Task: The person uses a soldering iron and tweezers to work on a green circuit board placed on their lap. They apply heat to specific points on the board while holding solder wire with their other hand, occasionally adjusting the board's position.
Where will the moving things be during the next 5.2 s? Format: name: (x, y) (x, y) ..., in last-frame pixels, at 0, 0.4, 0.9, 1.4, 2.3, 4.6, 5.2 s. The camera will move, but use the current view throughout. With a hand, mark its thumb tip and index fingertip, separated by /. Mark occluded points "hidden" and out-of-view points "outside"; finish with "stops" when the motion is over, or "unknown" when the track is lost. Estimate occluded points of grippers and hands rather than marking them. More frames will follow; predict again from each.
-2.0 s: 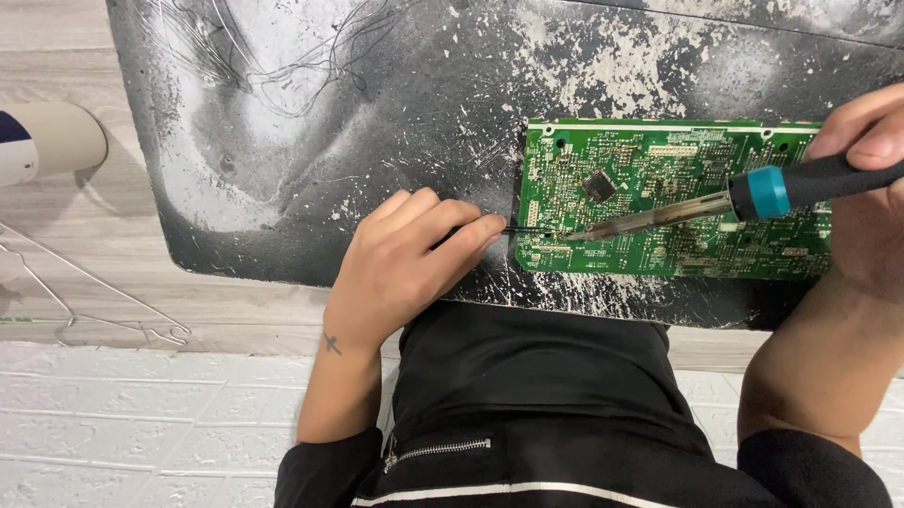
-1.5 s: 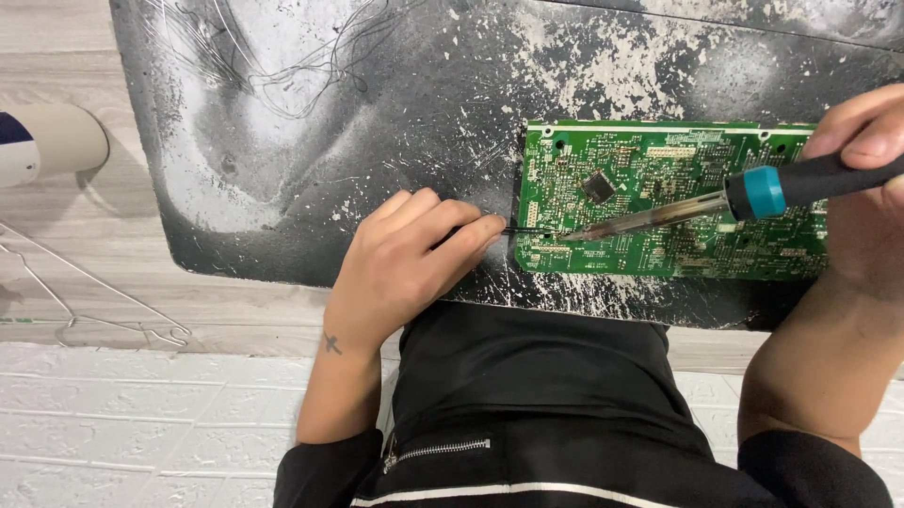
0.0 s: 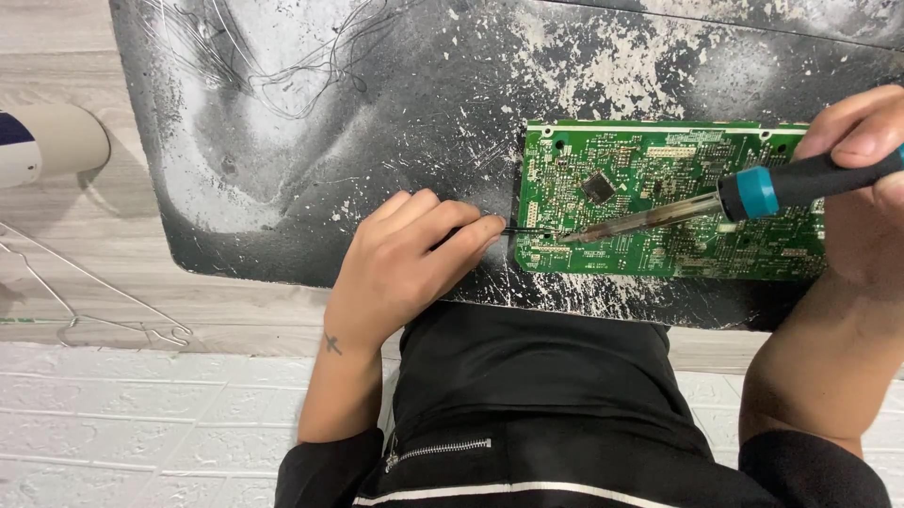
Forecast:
right hand: (869, 167)/(844, 158) (885, 168)/(853, 156) (894, 163)/(856, 154) (868, 160)/(844, 150) (876, 163)/(850, 147) (883, 164)/(861, 150) (889, 164)/(867, 151)

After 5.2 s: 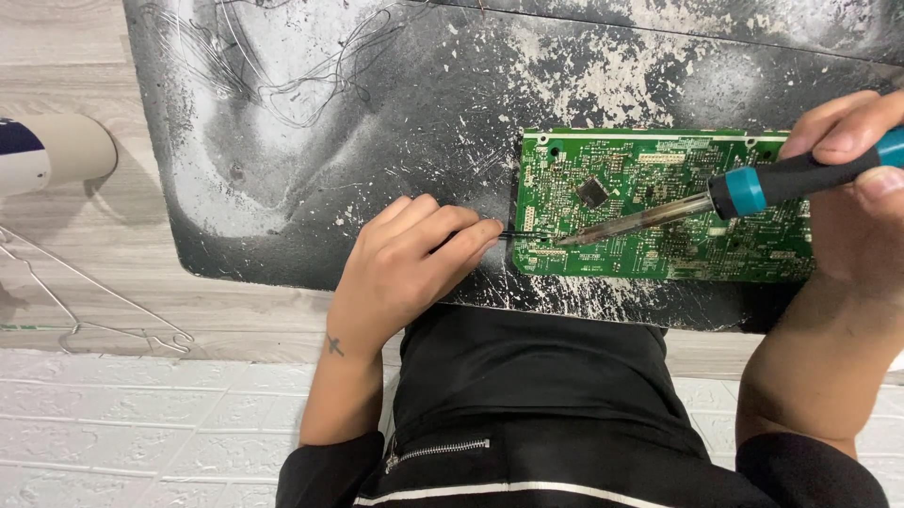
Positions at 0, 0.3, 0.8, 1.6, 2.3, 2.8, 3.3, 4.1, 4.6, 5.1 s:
black tweezers: (504, 234) (504, 236) (507, 241) (511, 241) (516, 240) (521, 242) (521, 243) (518, 243) stops
left hand: (484, 237)/(493, 227) (482, 237)/(492, 228) (487, 243)/(497, 232) (496, 246)/(499, 236) (501, 245)/(503, 236) (503, 243)/(506, 239) (485, 235)/(506, 240) (491, 239)/(503, 237) (498, 244)/(503, 239) (500, 246)/(502, 239)
right hand: (863, 171)/(843, 159) (871, 167)/(843, 153) (865, 164)/(839, 154) (861, 167)/(855, 151) (863, 170)/(858, 148) (865, 172)/(855, 150) (865, 173)/(863, 148) (867, 179)/(844, 161) stops

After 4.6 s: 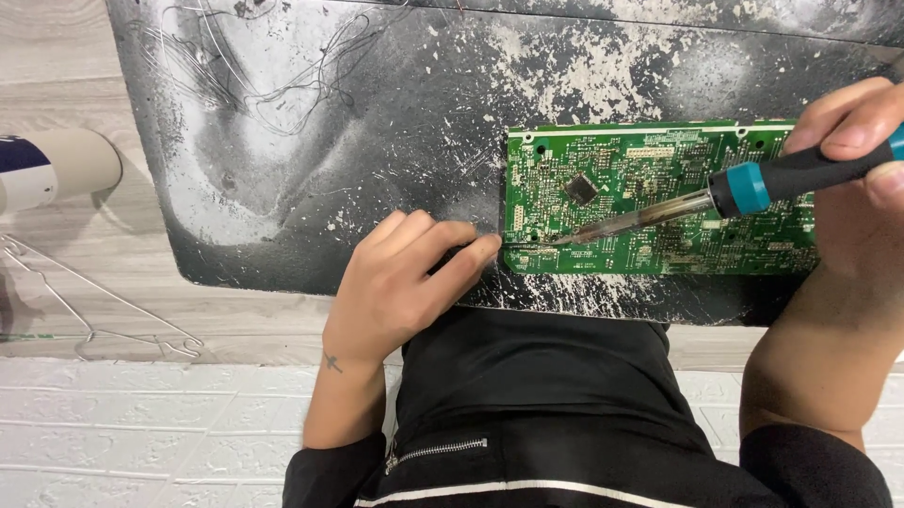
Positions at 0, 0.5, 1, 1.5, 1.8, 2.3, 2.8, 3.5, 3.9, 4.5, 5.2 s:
black tweezers: (501, 246) (499, 247) (495, 250) (484, 239) stops

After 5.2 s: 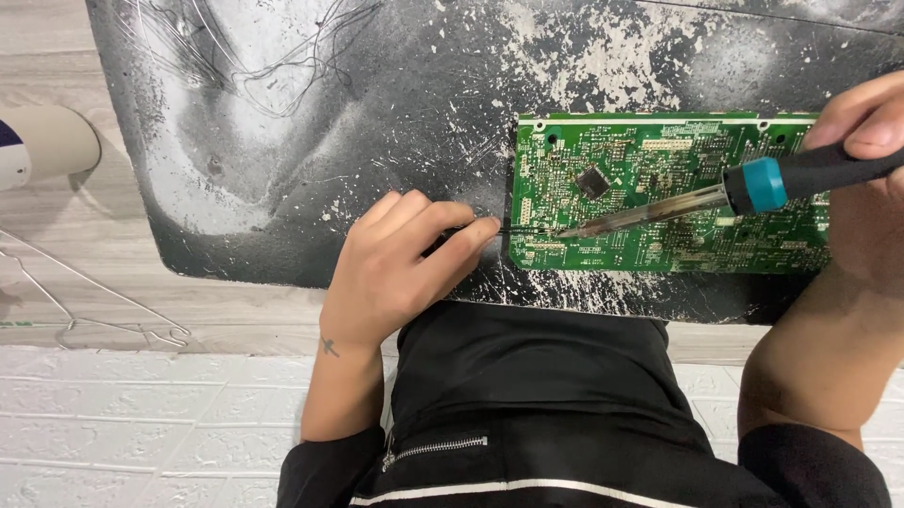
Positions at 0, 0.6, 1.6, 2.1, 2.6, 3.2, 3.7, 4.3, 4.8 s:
teal and black soldering iron: (763, 185) (762, 184) (769, 182) (768, 176) (761, 174) (761, 174) (761, 172) (765, 172) (793, 176)
right hand: (890, 156)/(855, 147) (893, 154)/(854, 147) (897, 149)/(865, 146) (898, 155)/(871, 139) (893, 155)/(860, 138) (891, 151)/(859, 136) (888, 152)/(860, 136) (892, 154)/(864, 138) outside/(893, 135)

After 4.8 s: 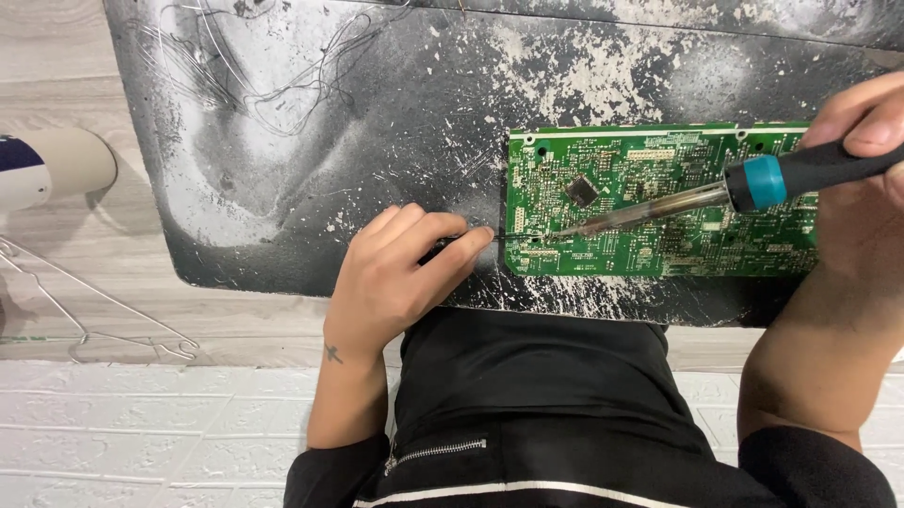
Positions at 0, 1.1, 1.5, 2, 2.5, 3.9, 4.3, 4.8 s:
teal and black soldering iron: (763, 182) outside outside outside outside stops
black tweezers: (494, 237) (506, 257) (503, 268) (500, 275) (495, 268) (502, 259) (498, 256) (492, 254)
left hand: (475, 243)/(484, 234) (491, 263)/(491, 257) (490, 275)/(488, 267) (488, 280)/(486, 273) (484, 274)/(481, 266) (489, 262)/(492, 256) (484, 261)/(482, 256) (477, 258)/(476, 254)
right hand: (878, 147)/(858, 143) outside outside outside outside unknown

